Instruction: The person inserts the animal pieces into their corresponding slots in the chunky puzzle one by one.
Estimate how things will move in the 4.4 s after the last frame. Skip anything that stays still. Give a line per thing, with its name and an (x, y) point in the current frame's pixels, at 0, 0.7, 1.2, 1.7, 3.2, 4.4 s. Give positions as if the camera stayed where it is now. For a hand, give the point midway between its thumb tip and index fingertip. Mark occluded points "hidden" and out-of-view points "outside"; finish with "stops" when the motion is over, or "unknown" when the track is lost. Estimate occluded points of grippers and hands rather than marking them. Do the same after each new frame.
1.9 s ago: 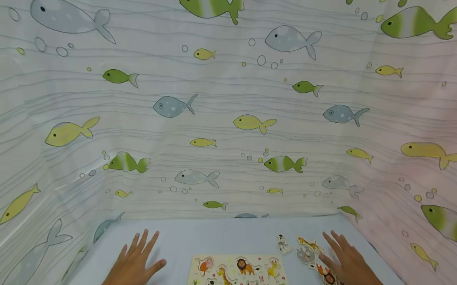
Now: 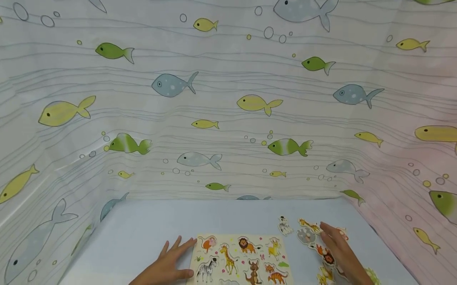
right hand: (316, 228) (303, 231) (301, 234) (302, 235) (305, 227) (301, 224)

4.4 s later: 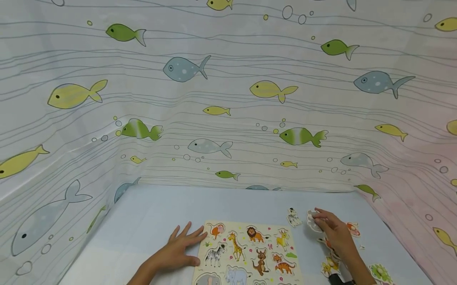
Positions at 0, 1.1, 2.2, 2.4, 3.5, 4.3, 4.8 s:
gray elephant puzzle piece: (315, 222) (318, 220) (314, 218) (312, 217) (277, 230) (245, 245) (229, 257)
right hand: (311, 217) (317, 215) (310, 214) (309, 214) (271, 227) (240, 241) (223, 254)

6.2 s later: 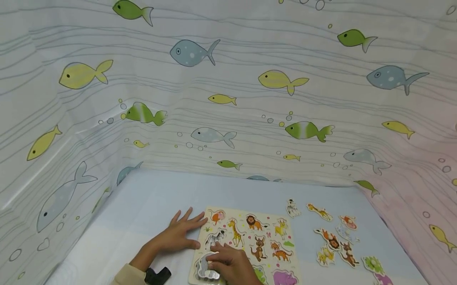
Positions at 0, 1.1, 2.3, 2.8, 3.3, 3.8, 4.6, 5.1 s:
right hand: (202, 263) (198, 266) (196, 267) (195, 268) (196, 264) (206, 264) (207, 265) (213, 252)

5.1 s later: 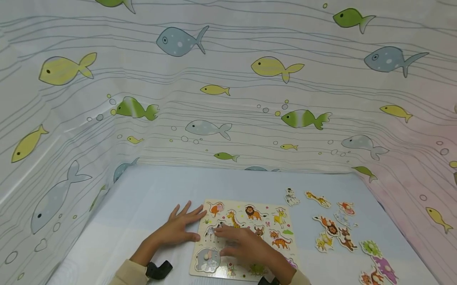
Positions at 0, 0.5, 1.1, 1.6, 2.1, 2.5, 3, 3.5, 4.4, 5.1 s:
pale blue rhino puzzle piece: (343, 219) (343, 219) (343, 219) (343, 219) (343, 219) (343, 219) (343, 219) (340, 216) (340, 209) (328, 199)
right hand: (213, 245) (257, 207) (319, 195) (342, 207) (343, 213) (340, 217) (341, 218) (342, 218) (341, 209) (328, 198)

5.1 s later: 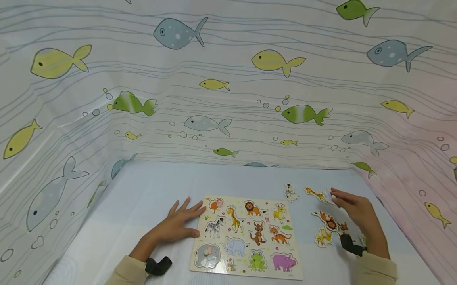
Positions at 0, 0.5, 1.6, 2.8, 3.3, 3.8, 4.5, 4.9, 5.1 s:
pale blue rhino puzzle piece: (329, 196) (312, 192) (268, 204) (245, 223) (240, 232) (236, 241) (233, 247) stops
right hand: (328, 194) (311, 193) (265, 204) (241, 222) (236, 232) (231, 242) (227, 247) stops

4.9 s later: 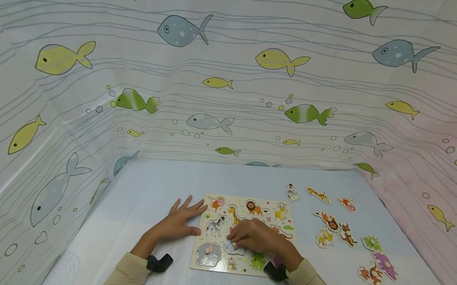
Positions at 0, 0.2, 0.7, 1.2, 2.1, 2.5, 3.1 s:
right hand: (228, 247) (228, 247) (228, 247) (230, 248) (230, 236) (251, 227) (320, 225)

